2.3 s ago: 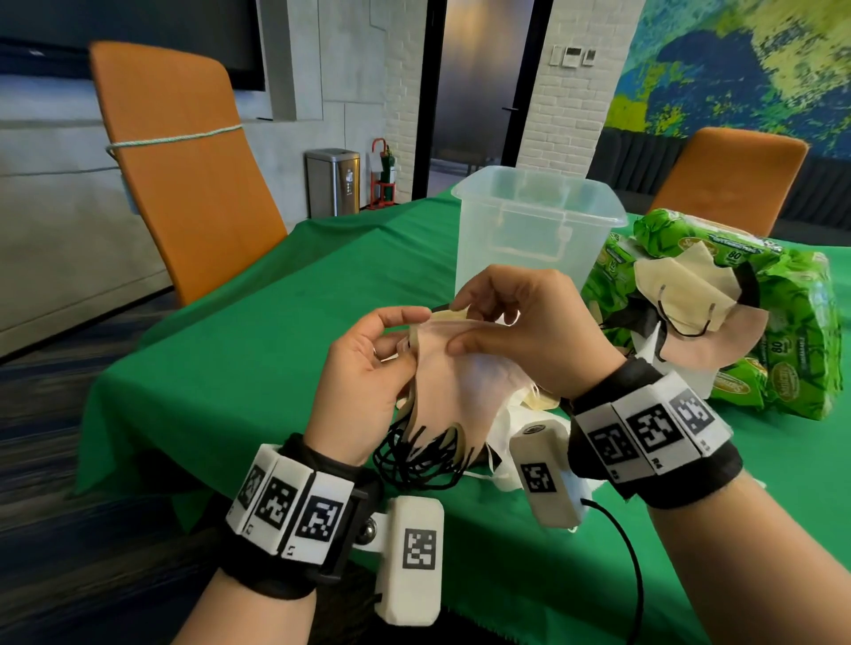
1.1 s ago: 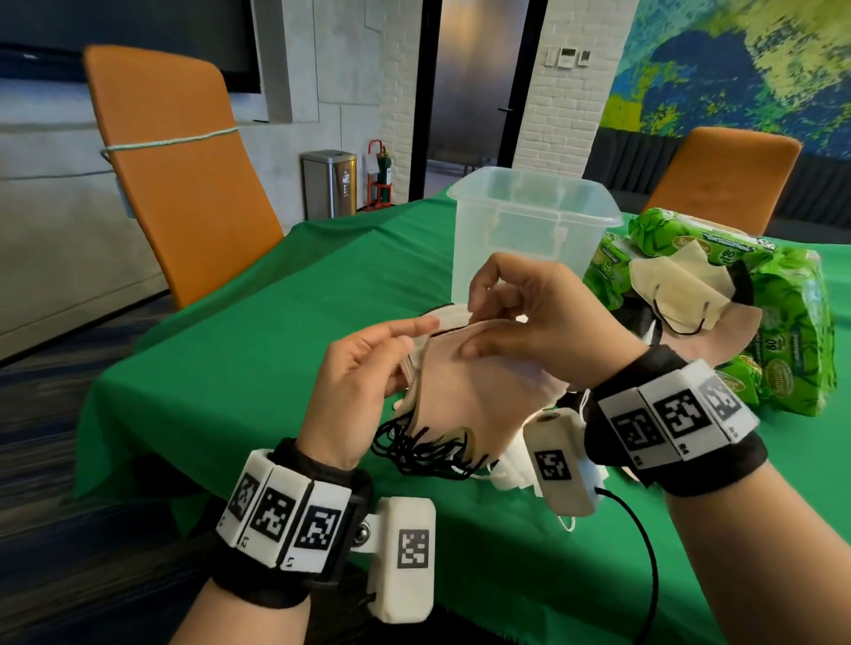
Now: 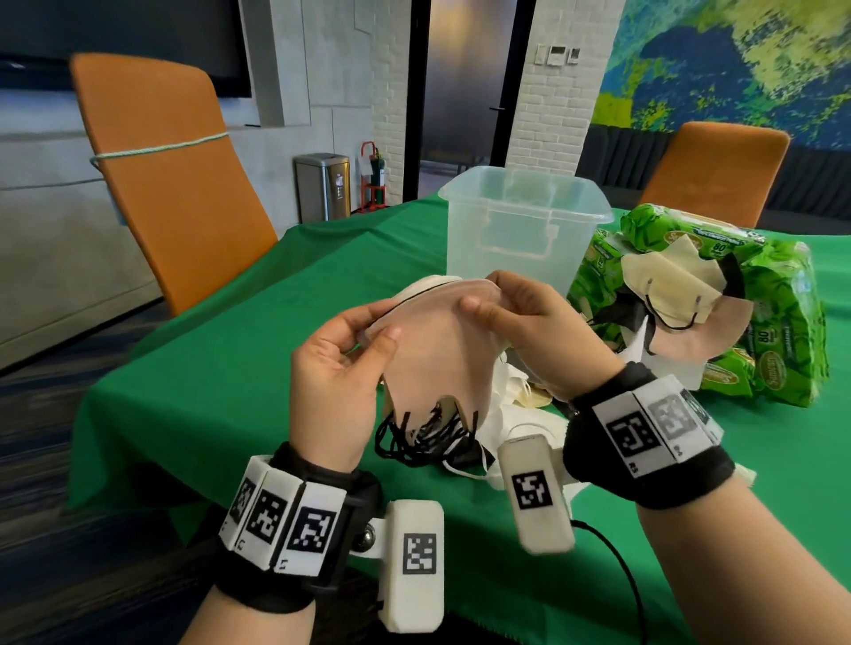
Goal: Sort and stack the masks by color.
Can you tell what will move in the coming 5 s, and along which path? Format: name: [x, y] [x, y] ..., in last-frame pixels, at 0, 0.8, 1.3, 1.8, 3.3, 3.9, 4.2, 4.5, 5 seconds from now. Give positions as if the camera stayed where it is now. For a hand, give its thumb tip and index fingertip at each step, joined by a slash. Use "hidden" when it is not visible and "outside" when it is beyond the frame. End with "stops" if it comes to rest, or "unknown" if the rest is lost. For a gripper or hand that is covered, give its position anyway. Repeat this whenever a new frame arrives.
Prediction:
stack of pink masks: [439, 352] [431, 375] [422, 364] [422, 371] [425, 361] [430, 330] [417, 328] [425, 329] [403, 319]
left hand: [398, 327]/[398, 308] [429, 353]/[411, 328] [417, 348]/[402, 294] [418, 355]/[409, 296] [407, 344]/[414, 299] [411, 347]/[416, 332] [401, 350]/[394, 331] [407, 349]/[404, 327] [377, 337]/[382, 323]
right hand: [458, 303]/[464, 311] [437, 328]/[469, 293] [420, 328]/[443, 302] [426, 331]/[442, 329] [398, 348]/[418, 303] [433, 378]/[439, 348] [469, 409]/[470, 389] [460, 417]/[465, 391] [506, 316]/[504, 306]

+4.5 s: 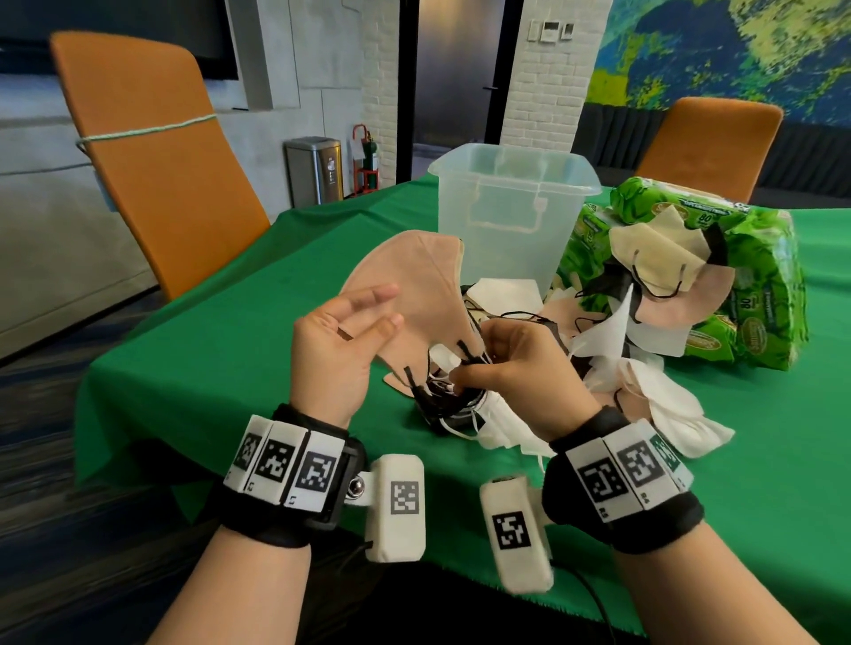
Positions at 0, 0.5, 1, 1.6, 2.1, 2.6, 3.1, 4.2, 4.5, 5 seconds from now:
stack of pink masks: [415, 295] [393, 287] [390, 294] [385, 291] [382, 280] [340, 261] [366, 267] [343, 263] [353, 267] [361, 265]
black mask: hidden hidden hidden [515, 230] [499, 181] [387, 247] [423, 308] [397, 273] [413, 309] [422, 323]
pink mask with black loops: hidden hidden hidden [529, 283] [479, 253] [408, 334] [410, 247] hidden hidden hidden
left hand: [398, 316]/[394, 294] [369, 306]/[372, 290] [368, 303]/[377, 281] [360, 304]/[375, 274] [391, 290]/[379, 254] [405, 287]/[386, 251] [414, 319]/[404, 268] [375, 286]/[388, 274] [386, 310]/[383, 277] [372, 305]/[397, 281]
right hand: [450, 380]/[454, 354] [494, 284]/[493, 275] [521, 370]/[509, 341] [538, 243]/[539, 237] [502, 204]/[502, 199] [410, 286]/[376, 271] [414, 274]/[410, 251] [399, 326]/[405, 314] [414, 288]/[399, 242] [410, 301]/[405, 256]

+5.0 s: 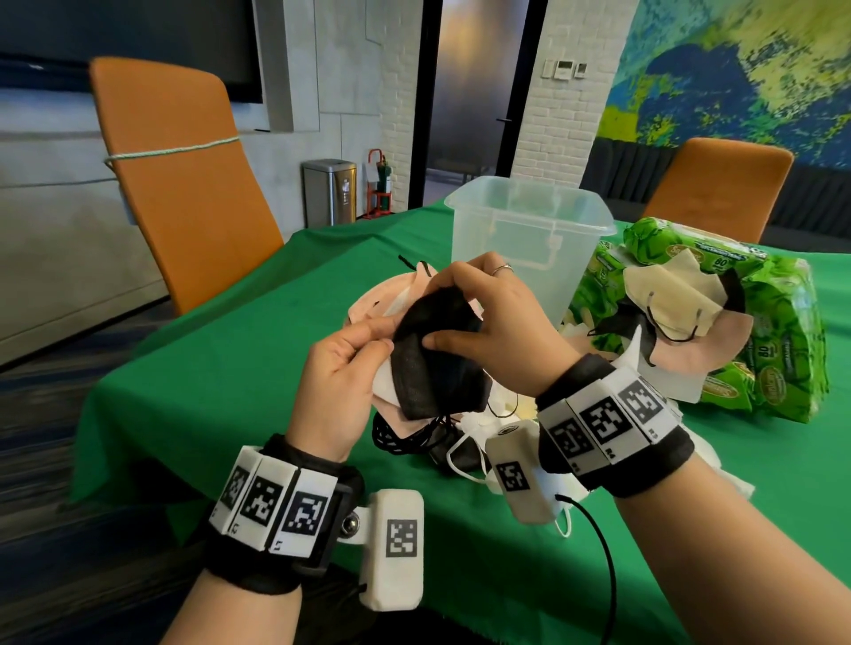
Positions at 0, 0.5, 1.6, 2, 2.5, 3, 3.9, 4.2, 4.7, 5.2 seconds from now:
stack of pink masks: [378, 301] [356, 299] [364, 304] [361, 303] [356, 304] [363, 303] [372, 308] [366, 312] [353, 305] [353, 305]
black mask: [436, 362] [468, 328] [467, 350] [461, 274] [429, 322] [473, 335] [461, 262] [448, 297] [438, 342] [437, 338]
pink mask with black loops: hidden [405, 315] [403, 327] [429, 339] [417, 366] [409, 336] [440, 358] [440, 367] [462, 394] hidden
left hand: [386, 341]/[413, 320] [396, 349]/[395, 308] [403, 354]/[393, 290] [396, 349]/[389, 295] [385, 346]/[385, 301] [401, 354]/[395, 299] [397, 363]/[406, 308] [395, 356]/[418, 330] [412, 343]/[406, 322] [399, 344]/[399, 319]
right hand: [424, 339]/[422, 293] [481, 294]/[473, 262] [446, 329]/[438, 285] [456, 264]/[475, 249] [466, 355]/[452, 344] [472, 299]/[459, 273] [484, 234]/[505, 226] [465, 270]/[489, 258] [474, 343]/[457, 316] [503, 302]/[480, 294]

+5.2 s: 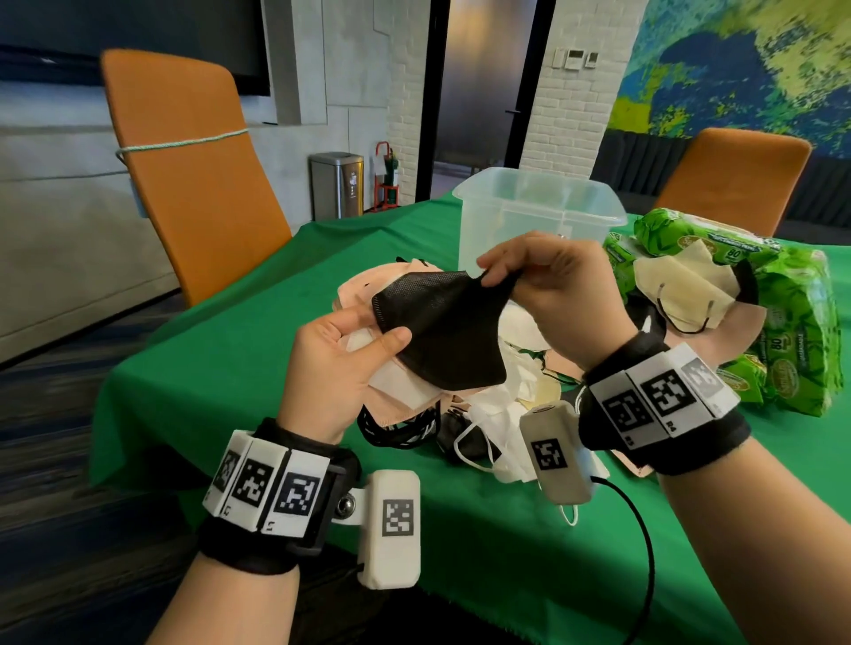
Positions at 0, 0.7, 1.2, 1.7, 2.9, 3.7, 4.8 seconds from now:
stack of pink masks: [362, 293] [389, 299] [383, 295] [393, 297] [360, 294] [363, 293] [401, 304]
black mask: [445, 326] [465, 365] [487, 352] [473, 361] [435, 323] [445, 326] [474, 381]
pink mask with black loops: hidden hidden [423, 337] [443, 393] [459, 380] [468, 389] hidden
left hand: [407, 333]/[407, 307] [439, 361]/[437, 315] [425, 355]/[412, 296] [420, 352]/[423, 297] [387, 331]/[414, 317] [406, 337]/[406, 306] [436, 363]/[446, 304]
right hand: [511, 291]/[488, 282] [432, 349]/[408, 296] [487, 326]/[483, 304] [444, 328]/[431, 305] [469, 336]/[459, 321] [482, 331]/[457, 324] [440, 364]/[431, 303]

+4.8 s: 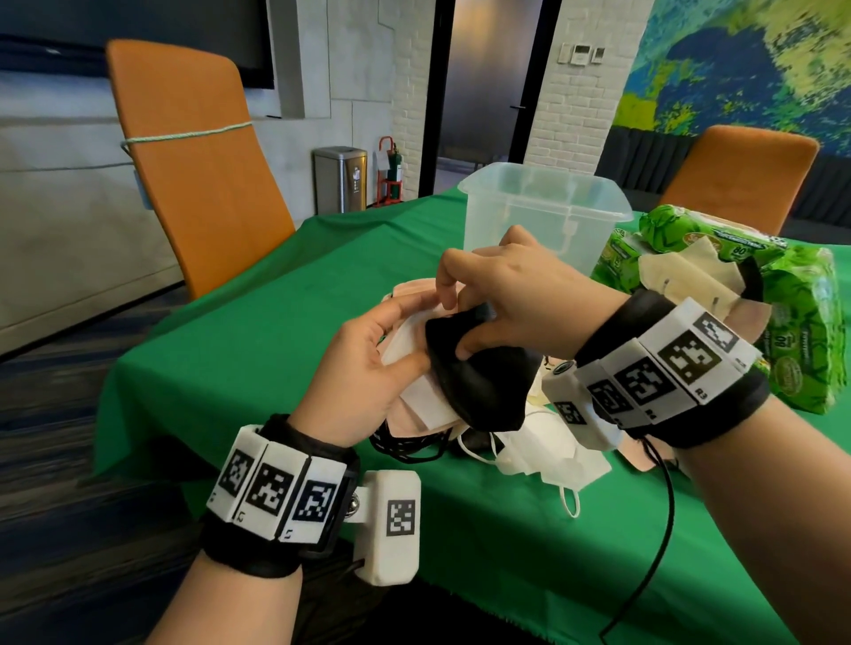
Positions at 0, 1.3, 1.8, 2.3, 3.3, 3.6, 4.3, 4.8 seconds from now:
stack of pink masks: [407, 295] [398, 291] [398, 298] [383, 281] [381, 279] [381, 277] [397, 290] [410, 290]
black mask: [479, 372] [465, 362] [463, 372] [487, 336] hidden hidden hidden hidden
pink mask with black loops: hidden hidden hidden hidden [427, 306] [418, 323] [442, 351] [437, 364]
left hand: [441, 354]/[452, 296] [423, 346]/[432, 286] [402, 356]/[427, 295] [393, 340]/[399, 279] [373, 293]/[420, 284] [397, 315]/[404, 285] [408, 336]/[421, 279] [401, 317]/[414, 276]
right hand: [445, 354]/[437, 294] [437, 346]/[407, 291] [429, 347]/[435, 317] [493, 311]/[509, 294] [415, 347]/[420, 336] [422, 339]/[405, 337] [447, 315]/[454, 276] [443, 319]/[457, 312]

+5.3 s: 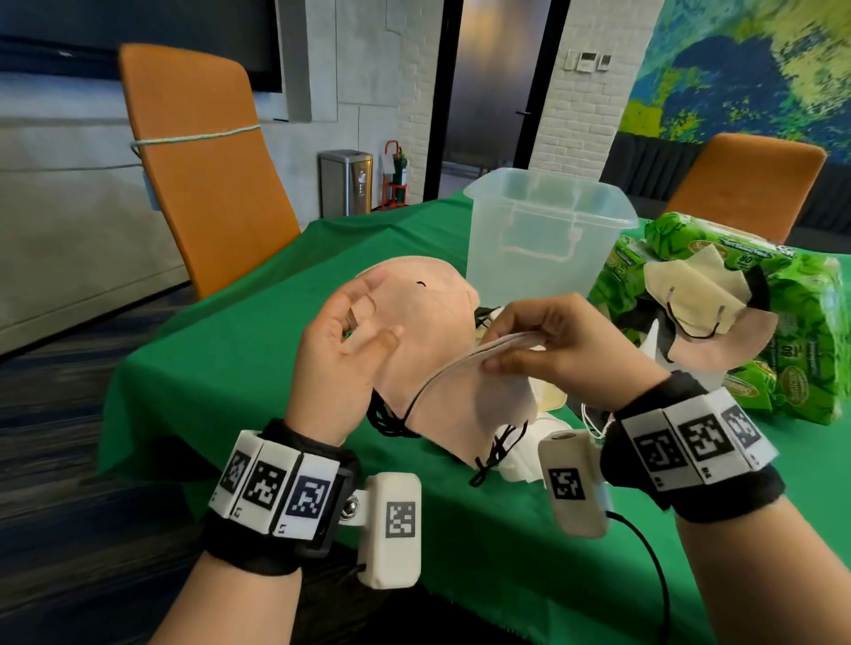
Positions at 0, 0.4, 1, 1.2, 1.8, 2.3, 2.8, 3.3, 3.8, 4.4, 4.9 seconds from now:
stack of pink masks: [419, 317] [406, 306] [372, 306] [377, 311] [391, 335] [400, 328] [388, 368] [381, 316] [433, 332] [457, 315] [473, 308]
pink mask with black loops: [472, 402] [452, 386] [477, 339] [487, 318] [477, 303] [448, 411] [443, 335] [464, 336] hidden hidden hidden
left hand: [404, 329]/[388, 273] [412, 335]/[406, 281] [371, 300]/[363, 267] [363, 321]/[376, 271] [389, 323]/[401, 309] [390, 304]/[388, 329] [398, 332]/[423, 305] [381, 292]/[408, 269] [419, 331]/[423, 281] [437, 360]/[401, 267] [425, 341]/[427, 295]
right hand: [480, 369]/[481, 358] [444, 348]/[440, 333] [495, 306]/[505, 300] [513, 284]/[523, 274] [511, 276]/[521, 268] [454, 365]/[464, 357] [465, 292]/[465, 290] [498, 290]/[522, 291] [458, 309]/[474, 261] [465, 310]/[489, 281] [486, 304]/[508, 280]

